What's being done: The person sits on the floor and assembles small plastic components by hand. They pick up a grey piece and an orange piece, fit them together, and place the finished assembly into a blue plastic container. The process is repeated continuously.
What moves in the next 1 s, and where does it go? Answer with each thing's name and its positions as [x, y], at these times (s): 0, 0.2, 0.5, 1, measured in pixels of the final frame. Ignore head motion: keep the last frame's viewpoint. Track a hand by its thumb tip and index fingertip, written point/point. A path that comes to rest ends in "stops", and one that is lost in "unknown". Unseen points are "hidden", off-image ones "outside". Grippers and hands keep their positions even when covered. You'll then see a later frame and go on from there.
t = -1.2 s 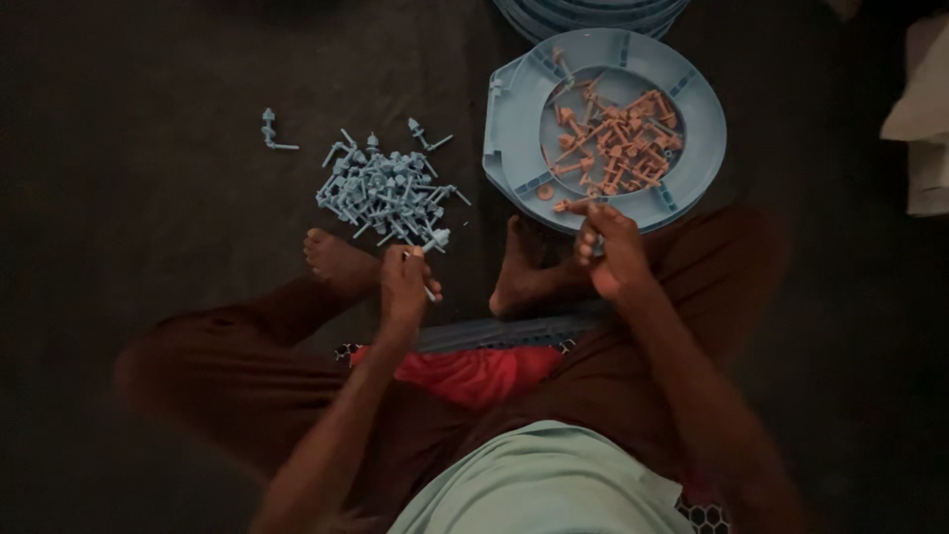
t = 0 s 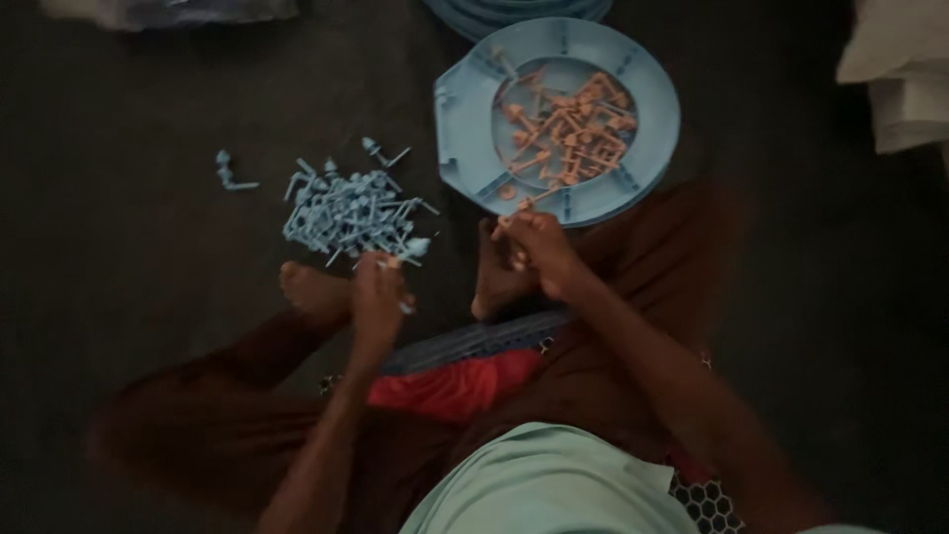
left hand: [390, 262]/[395, 263] [376, 262]/[357, 233] [333, 186]/[310, 155] [320, 149]/[295, 119]
right hand: [500, 223]/[497, 234] [497, 230]/[490, 238] [517, 213]/[505, 231] [632, 106]/[633, 105]

